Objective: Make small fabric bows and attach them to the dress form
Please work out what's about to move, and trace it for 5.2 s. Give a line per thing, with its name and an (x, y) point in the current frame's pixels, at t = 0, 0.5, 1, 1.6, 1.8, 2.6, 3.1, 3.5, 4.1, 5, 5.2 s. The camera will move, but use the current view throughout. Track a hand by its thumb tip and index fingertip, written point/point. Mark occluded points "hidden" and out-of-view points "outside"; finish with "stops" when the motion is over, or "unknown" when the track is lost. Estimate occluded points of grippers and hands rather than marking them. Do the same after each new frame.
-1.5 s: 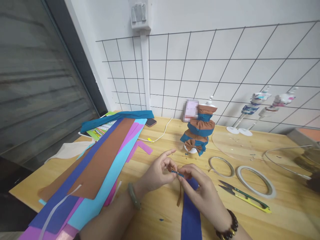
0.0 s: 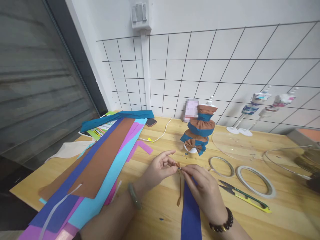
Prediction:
small brown and teal fabric bow: (178, 166) (176, 168) (178, 166) (180, 167) (180, 167) (181, 168) (180, 167) (181, 168) (180, 176) (182, 174) (182, 170)
left hand: (178, 169)/(176, 152) (179, 171)/(177, 153) (175, 165)/(171, 149) (178, 169)/(177, 155) (178, 170)/(178, 157) (181, 172)/(183, 170) (179, 169)/(180, 167) (181, 172)/(181, 172) (184, 183)/(184, 179) (181, 175)/(180, 162) (179, 171)/(177, 158)
right hand: (185, 175)/(181, 171) (183, 176)/(177, 171) (184, 172)/(182, 167) (184, 170)/(181, 171) (184, 170)/(181, 172) (184, 171)/(182, 174) (182, 173)/(179, 176) (185, 170)/(185, 164) (184, 169)/(185, 163) (186, 167)/(187, 161) (188, 165)/(189, 160)

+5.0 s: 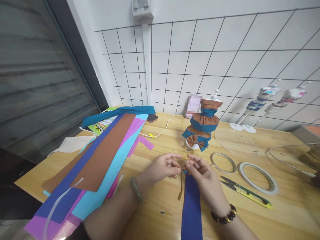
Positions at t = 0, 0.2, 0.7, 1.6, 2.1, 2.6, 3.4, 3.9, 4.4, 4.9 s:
small brown and teal fabric bow: (183, 170) (184, 165) (182, 164) (182, 167) (183, 175) (183, 177) (182, 166) stops
left hand: (182, 170)/(182, 158) (181, 166)/(179, 154) (181, 166)/(178, 152) (181, 165)/(179, 151) (184, 174)/(184, 158) (185, 176)/(186, 157) (181, 165)/(177, 149) (181, 166)/(178, 150) (181, 166)/(178, 151) (180, 163)/(177, 149)

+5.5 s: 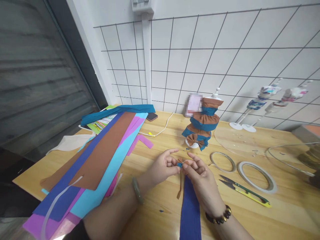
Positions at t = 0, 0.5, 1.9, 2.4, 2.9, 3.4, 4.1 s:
small brown and teal fabric bow: (181, 163) (206, 145) (204, 129) stops
left hand: (182, 170)/(179, 151) (180, 167)/(176, 149) (202, 128)/(195, 127) (197, 125)/(196, 126) (198, 126)/(194, 125) (205, 128)/(193, 123) (202, 128)/(191, 122)
right hand: (185, 164)/(189, 154) (207, 148)/(209, 142) (211, 132)/(214, 128) (207, 129)/(212, 125) (209, 128)/(213, 124) (206, 130)/(211, 124) (205, 131)/(210, 122)

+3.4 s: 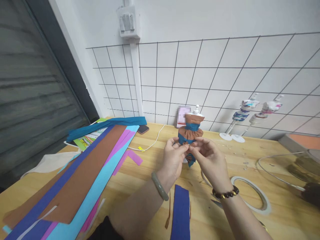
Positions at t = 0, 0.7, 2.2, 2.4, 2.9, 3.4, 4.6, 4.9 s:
left hand: (190, 145)/(179, 139) (187, 145)/(177, 138) (179, 139)/(178, 137) (178, 137)/(180, 137) (190, 146)/(176, 134) (180, 142)/(176, 136) (179, 150)/(172, 141) (165, 164)/(164, 172)
right hand: (191, 147)/(196, 140) (190, 148)/(195, 138) (194, 146)/(203, 133) (199, 144)/(206, 133) (196, 146)/(202, 134) (218, 153)/(217, 145) unknown

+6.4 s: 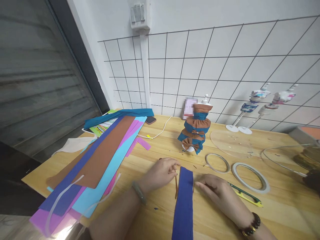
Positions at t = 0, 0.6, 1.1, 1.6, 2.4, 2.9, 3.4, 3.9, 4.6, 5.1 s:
long thin brown fabric strip: (177, 183) (178, 179) (176, 169) (179, 169) (180, 173) (182, 169) (178, 159) hidden hidden hidden
short thin brown fabric strip: (194, 186) (196, 188) (197, 169) hidden hidden hidden hidden hidden hidden hidden
wide dark blue fabric strip: (184, 201) (184, 201) (184, 201) (184, 201) (177, 202) stops
left hand: (176, 173)/(181, 167) (176, 173)/(175, 176) (174, 167)/(177, 167) (177, 168)/(178, 166) (185, 172)/(181, 170) (183, 167)/(182, 167) (178, 159)/(177, 165) (172, 156)/(167, 163) (175, 160)/(177, 161) (173, 155)/(171, 159)
right hand: (197, 184)/(198, 191) (201, 181)/(202, 189) (202, 174)/(203, 181) (195, 169)/(196, 174) (181, 177)/(177, 171) (188, 169)/(183, 171) (186, 169)/(178, 162) (189, 163)/(180, 156) (182, 183)/(170, 169) (191, 171)/(180, 164)

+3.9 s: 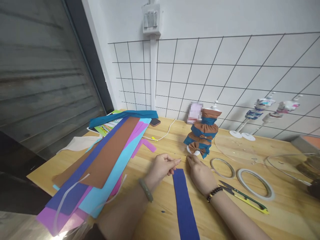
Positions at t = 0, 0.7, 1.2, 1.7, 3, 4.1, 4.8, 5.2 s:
left hand: (180, 159)/(175, 166) (184, 163)/(184, 165) (181, 158)/(178, 163) (184, 163)/(182, 163) (191, 174)/(195, 176) (192, 175)/(190, 169) (201, 193)/(203, 179) (194, 180)/(194, 170)
right hand: (195, 167)/(185, 159) (190, 186)/(178, 172) (197, 175)/(186, 168) (197, 174)/(187, 165) (193, 179)/(189, 181) (191, 180)/(199, 189) (187, 187)/(196, 188) (188, 186)/(198, 186)

